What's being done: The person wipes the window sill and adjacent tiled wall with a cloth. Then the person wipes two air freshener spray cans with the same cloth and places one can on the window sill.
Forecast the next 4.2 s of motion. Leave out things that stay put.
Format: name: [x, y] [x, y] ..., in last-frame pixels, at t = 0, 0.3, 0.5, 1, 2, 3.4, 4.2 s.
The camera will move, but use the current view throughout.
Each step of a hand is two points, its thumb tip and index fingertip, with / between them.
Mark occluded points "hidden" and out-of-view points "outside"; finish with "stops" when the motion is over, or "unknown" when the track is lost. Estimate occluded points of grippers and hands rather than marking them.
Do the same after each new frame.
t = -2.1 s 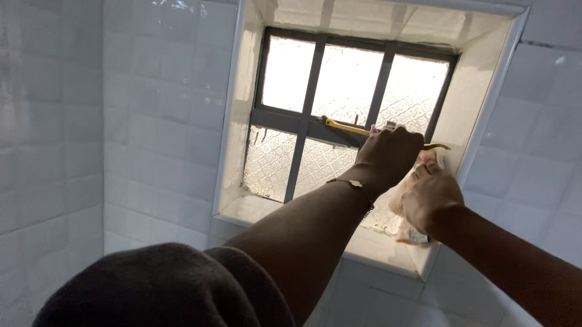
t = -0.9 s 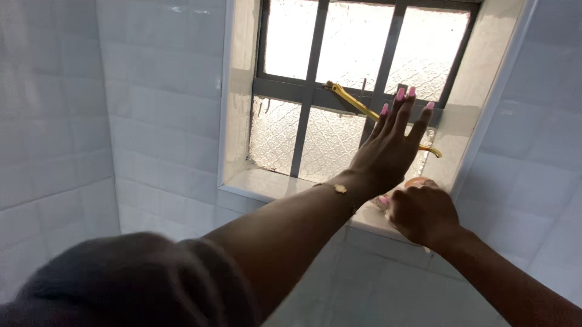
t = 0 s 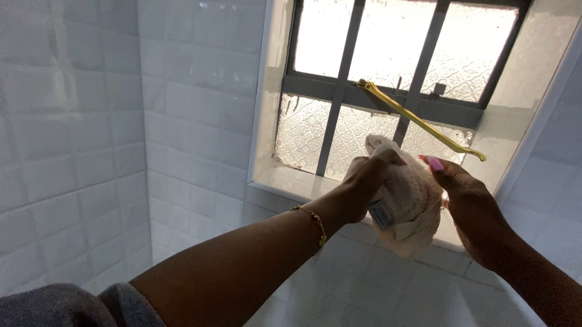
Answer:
cream terry cloth: [406, 202] [407, 206] [407, 222] [418, 235] [424, 231] [367, 232] [350, 225]
left hand: [400, 162]/[392, 169] [407, 165]/[392, 178] [390, 187]/[365, 163] [393, 188]/[381, 168] [408, 199]/[387, 172] [346, 188]/[356, 162] [345, 198]/[333, 152]
right hand: [440, 165]/[422, 167] [423, 189]/[437, 166] [423, 202]/[437, 177] [393, 203]/[403, 219] [411, 206]/[404, 207] [352, 210]/[335, 197] [318, 207]/[315, 197]

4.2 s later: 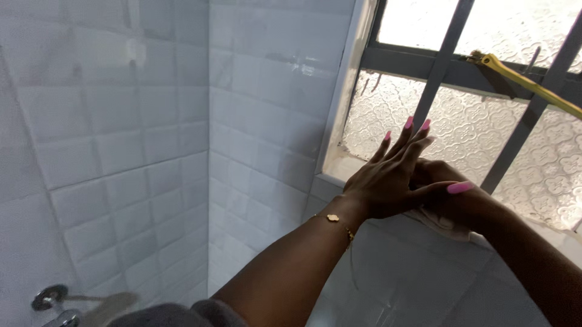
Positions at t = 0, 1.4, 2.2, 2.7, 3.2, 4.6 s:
cream terry cloth: [441, 223] [381, 211] [445, 229] [467, 236] [477, 240] [471, 234]
left hand: [446, 192]/[428, 135] [381, 249]/[395, 156] [464, 285]/[478, 190] [460, 268]/[456, 200] [467, 276]/[467, 215] [456, 181]/[439, 181]
right hand: [401, 198]/[396, 185] [370, 189]/[362, 173] [446, 226]/[451, 221] [464, 199]/[458, 212] [466, 209]/[481, 201] [522, 220]/[526, 209]

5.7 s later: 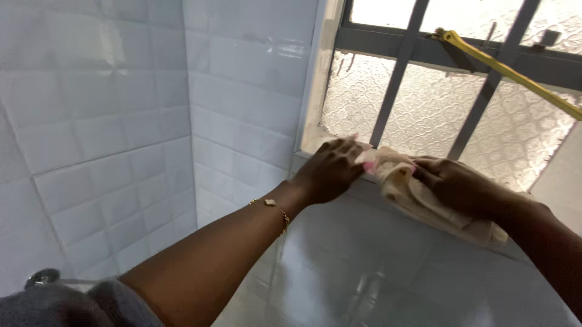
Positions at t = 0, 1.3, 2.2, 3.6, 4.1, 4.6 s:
cream terry cloth: [423, 198] [412, 191] [369, 177] [350, 184] [377, 176] [411, 184]
left hand: [367, 168]/[374, 157] [373, 183]/[361, 125] [298, 220]/[301, 142] [300, 200]/[309, 128] [337, 200]/[337, 127] [380, 210]/[380, 140]
right hand: [412, 169]/[407, 168] [385, 160]/[389, 168] [335, 162]/[337, 146] [323, 167]/[310, 163] [342, 146]/[343, 154] [385, 151]/[381, 163]

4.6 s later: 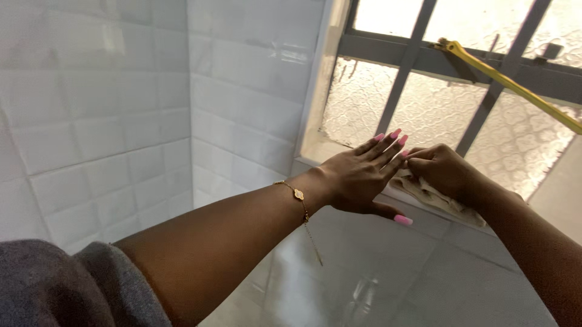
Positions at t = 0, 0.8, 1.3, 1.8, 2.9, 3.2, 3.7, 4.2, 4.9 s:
cream terry cloth: [432, 195] [491, 230] [523, 219] [501, 219] [408, 179] [377, 176] [424, 195] [473, 241] [339, 178]
left hand: [403, 222]/[404, 149] [461, 261]/[464, 180] [444, 252]/[452, 171] [447, 259]/[468, 171] [342, 230]/[356, 147] [322, 227]/[330, 139] [353, 275]/[404, 218] [358, 283]/[423, 241] [289, 272]/[327, 210]
right hand: [406, 159]/[400, 171] [474, 185]/[480, 213] [474, 204]/[488, 212] [483, 225]/[504, 221] [343, 163]/[356, 158] [316, 163]/[325, 153] [375, 235]/[366, 203] [408, 262]/[412, 224] [304, 206]/[304, 172]

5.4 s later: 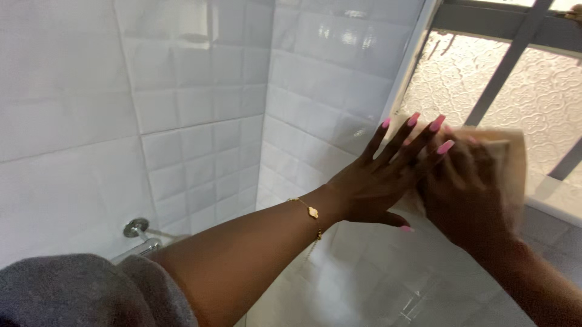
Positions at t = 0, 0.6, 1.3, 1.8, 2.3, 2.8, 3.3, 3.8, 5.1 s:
cream terry cloth: [486, 163] [503, 190] [510, 199] [519, 209] [523, 189] [522, 174] [555, 150] [561, 128] outside
left hand: [410, 236]/[443, 147] [465, 214]/[466, 125] [480, 225]/[469, 121] [476, 234]/[471, 121] [479, 229]/[475, 124] [475, 208]/[466, 117] [504, 184]/[489, 105] [507, 158]/[493, 85] unknown
right hand: [415, 178]/[426, 145] [471, 173]/[493, 180] [518, 198]/[538, 191] [497, 167]/[500, 191] [492, 159]/[505, 183] [491, 145]/[505, 167] [522, 118]/[536, 138] [536, 99]/[550, 128] outside

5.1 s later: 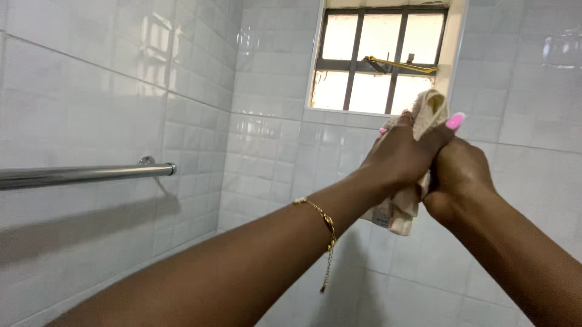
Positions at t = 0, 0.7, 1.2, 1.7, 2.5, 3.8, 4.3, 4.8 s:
cream terry cloth: [414, 159] [461, 256] [443, 251] [451, 284] outside outside outside outside
left hand: [450, 123]/[424, 142] [489, 183]/[481, 198] [440, 171]/[426, 191] [416, 200]/[400, 214] [397, 273]/[409, 283] [377, 302]/[361, 302] outside outside
right hand: [436, 135]/[425, 142] [534, 178]/[476, 184] [496, 217]/[464, 232] [480, 227]/[464, 227] [421, 262]/[421, 259] [393, 321]/[368, 303] outside outside

